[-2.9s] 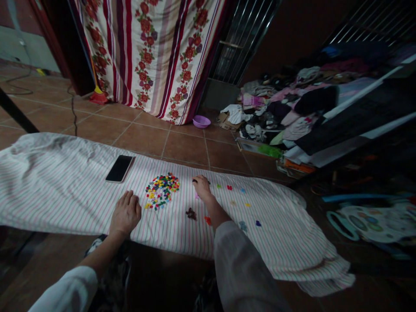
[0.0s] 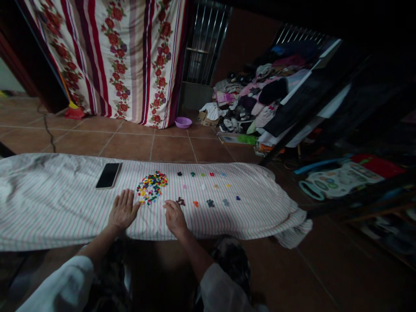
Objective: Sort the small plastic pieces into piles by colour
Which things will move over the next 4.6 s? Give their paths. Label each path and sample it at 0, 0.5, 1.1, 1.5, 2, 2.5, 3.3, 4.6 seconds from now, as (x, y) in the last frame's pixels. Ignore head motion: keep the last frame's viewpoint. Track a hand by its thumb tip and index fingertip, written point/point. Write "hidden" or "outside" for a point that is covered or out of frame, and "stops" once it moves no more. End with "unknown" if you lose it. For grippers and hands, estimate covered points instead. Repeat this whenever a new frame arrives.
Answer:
pile of mixed-colour plastic pieces: (151, 187) (155, 184) (156, 187) (155, 192) (160, 188) (159, 193) stops
left hand: (137, 205)/(135, 194) (146, 195)/(148, 186) (151, 181)/(156, 173) (164, 180)/(167, 175) (161, 195)/(166, 188) (156, 189)/(161, 187) (161, 198)/(166, 192) (157, 196)/(158, 185)

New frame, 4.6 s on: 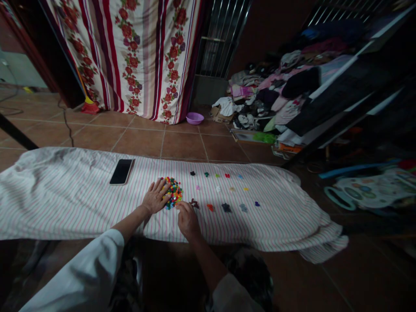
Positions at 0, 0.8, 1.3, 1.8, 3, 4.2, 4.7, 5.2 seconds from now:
left hand: (169, 196)/(170, 184) (164, 189)/(168, 180) (179, 194)/(183, 187) (161, 201)/(167, 191) (176, 207)/(180, 194) (180, 204)/(184, 194) (164, 207)/(166, 193) (171, 207)/(172, 193)

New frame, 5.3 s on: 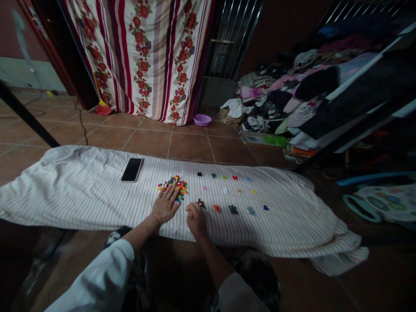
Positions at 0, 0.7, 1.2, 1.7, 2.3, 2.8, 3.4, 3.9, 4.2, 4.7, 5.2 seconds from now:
left hand: (179, 204)/(180, 190) (177, 198)/(178, 186) (180, 192)/(181, 181) (175, 194)/(178, 183) (175, 189)/(178, 184) (182, 188)/(184, 181) (181, 187)/(184, 181) (185, 194)/(185, 186) (184, 198)/(185, 188) (180, 198)/(182, 188) (179, 196)/(183, 188)

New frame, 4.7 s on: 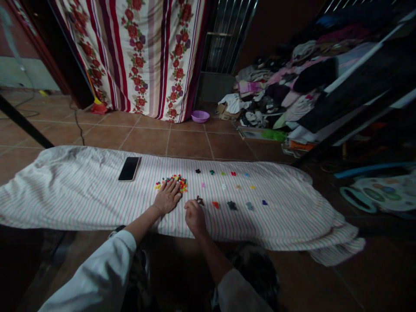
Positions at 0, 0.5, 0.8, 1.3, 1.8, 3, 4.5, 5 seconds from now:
left hand: (179, 196)/(181, 185) (178, 194)/(181, 186) (178, 197)/(180, 186) (169, 198)/(171, 186) (165, 197)/(171, 186) (167, 209)/(171, 199) (156, 197)/(153, 187) (156, 197)/(153, 188)
right hand: (190, 210)/(184, 211) (190, 210)/(184, 211) (190, 210)/(184, 210) (190, 209)/(184, 211) (190, 209)/(184, 210) (189, 210)/(184, 211) (168, 193)/(166, 196) (167, 191)/(165, 193)

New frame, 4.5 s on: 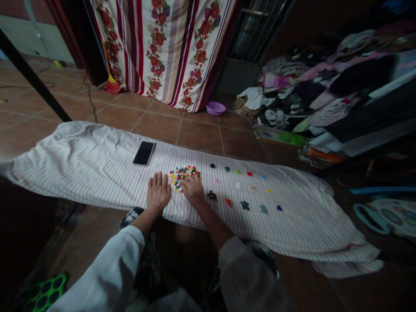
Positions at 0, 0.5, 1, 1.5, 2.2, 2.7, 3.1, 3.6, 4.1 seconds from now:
small pink plastic piece: hidden hidden (186, 178) (219, 179) (219, 180) hidden hidden hidden hidden
right hand: (181, 184)/(179, 186) (180, 182)/(178, 183) (188, 178)/(186, 177) (224, 181)/(218, 179) (222, 184)/(217, 178) (217, 180)/(211, 176) (192, 179)/(186, 177) (174, 180)/(171, 181) (172, 177)/(170, 179)

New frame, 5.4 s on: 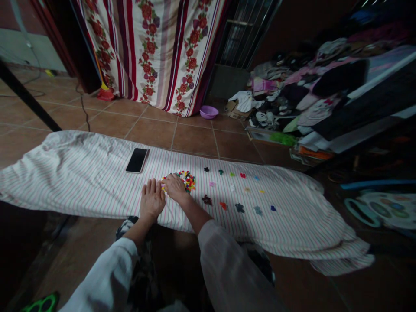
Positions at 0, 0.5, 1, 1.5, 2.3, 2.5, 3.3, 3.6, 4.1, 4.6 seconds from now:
small pink plastic piece: hidden hidden (195, 180) (214, 185) hidden hidden hidden hidden hidden hidden
right hand: (164, 184)/(162, 185) (166, 182)/(166, 183) (195, 181)/(193, 180) (219, 189)/(214, 186) (211, 185)/(204, 181) (197, 187)/(190, 184) (184, 184)/(183, 185) (183, 183)/(181, 184) (182, 184)/(179, 184) (184, 183)/(182, 180)

